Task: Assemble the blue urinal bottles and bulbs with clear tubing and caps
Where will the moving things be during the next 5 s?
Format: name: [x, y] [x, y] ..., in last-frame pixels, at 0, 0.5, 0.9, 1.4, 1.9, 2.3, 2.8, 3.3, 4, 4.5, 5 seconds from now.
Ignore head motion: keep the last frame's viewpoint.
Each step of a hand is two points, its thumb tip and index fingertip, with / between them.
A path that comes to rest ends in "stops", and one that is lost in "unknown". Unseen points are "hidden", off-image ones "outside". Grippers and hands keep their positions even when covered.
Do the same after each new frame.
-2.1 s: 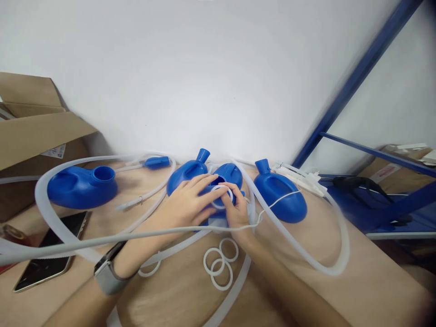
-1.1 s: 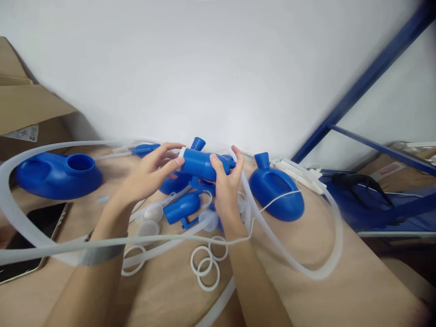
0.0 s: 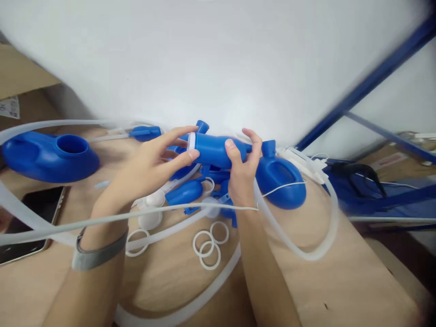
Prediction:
left hand: [200, 151]/[197, 127] [201, 155]/[198, 126] [207, 157]/[201, 124] [205, 153]/[198, 119] [203, 154]/[195, 117] [201, 155]/[195, 118] [204, 156]/[197, 120] [202, 156]/[195, 123] [206, 166]/[202, 127] [210, 168]/[206, 130] [205, 167]/[205, 133]
right hand: [228, 139]/[242, 127] [238, 139]/[250, 132] [242, 138]/[246, 133] [241, 134]/[246, 132] [246, 133]/[246, 131] [254, 134]/[261, 119] [254, 134]/[264, 123] [250, 134]/[258, 126] [247, 135]/[276, 130] [248, 134]/[271, 129] [248, 133]/[258, 130]

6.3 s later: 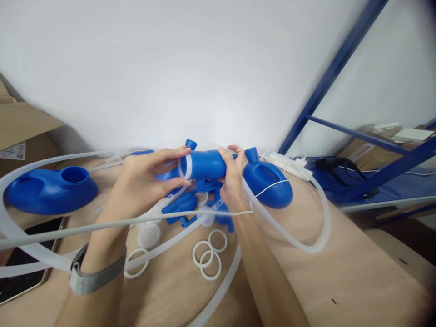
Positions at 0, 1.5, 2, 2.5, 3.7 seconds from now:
large blue bulb receiver: [208, 164] [225, 156] [225, 155] [170, 204] [177, 237]
large white sealing ring: [186, 165] [203, 153] [203, 153] [149, 219] [157, 247]
left hand: [191, 180]/[190, 150] [157, 212]/[155, 206] [157, 206]/[162, 198] [134, 255]/[144, 237] unknown
right hand: [222, 146]/[229, 147] [242, 140]/[250, 140] [243, 141]/[252, 140] [161, 206]/[173, 188] [330, 237]/[325, 234]

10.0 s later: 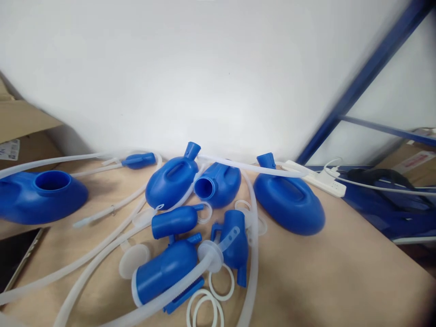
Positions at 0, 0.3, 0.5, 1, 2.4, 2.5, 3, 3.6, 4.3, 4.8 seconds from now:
small white sealing ring: hidden hidden hidden [199, 189] [191, 187] [189, 188] stops
blue urinal bottle with threaded neck: [220, 183] [220, 183] [217, 186] [222, 188] [225, 205] [225, 205] [225, 205] stops

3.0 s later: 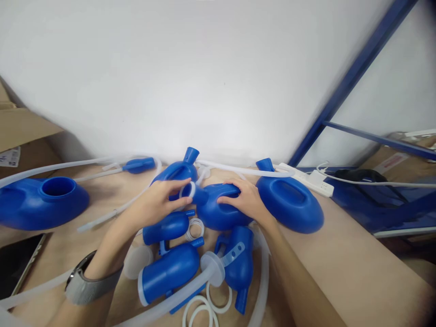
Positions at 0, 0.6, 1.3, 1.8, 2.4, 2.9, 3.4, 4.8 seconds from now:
left hand: [194, 198]/[194, 187] [192, 196]/[196, 181] [194, 197]/[195, 176] [190, 202]/[199, 183] [195, 205]/[196, 183] [194, 202]/[196, 181] [198, 195]/[193, 188] [151, 242]/[158, 224]
right hand: [215, 199]/[221, 185] [216, 198]/[222, 184] [217, 198]/[222, 186] [218, 198]/[224, 185] [218, 199]/[225, 186] [218, 198]/[225, 186] [218, 198]/[225, 186] [175, 268]/[173, 237]

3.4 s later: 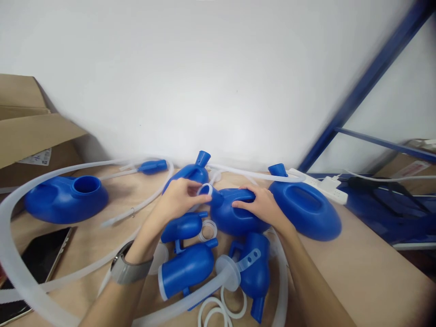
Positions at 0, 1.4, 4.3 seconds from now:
large blue bulb receiver: [187, 269] [187, 268] [209, 237]
large white sealing ring: [162, 282] [162, 282] [187, 250]
blue urinal bottle with threaded neck: [237, 212] [254, 209] [254, 209]
left hand: [214, 196]/[207, 190] [169, 239]/[173, 223] unknown
right hand: [231, 201]/[237, 189] [196, 264]/[192, 235] [211, 263]/[203, 222]

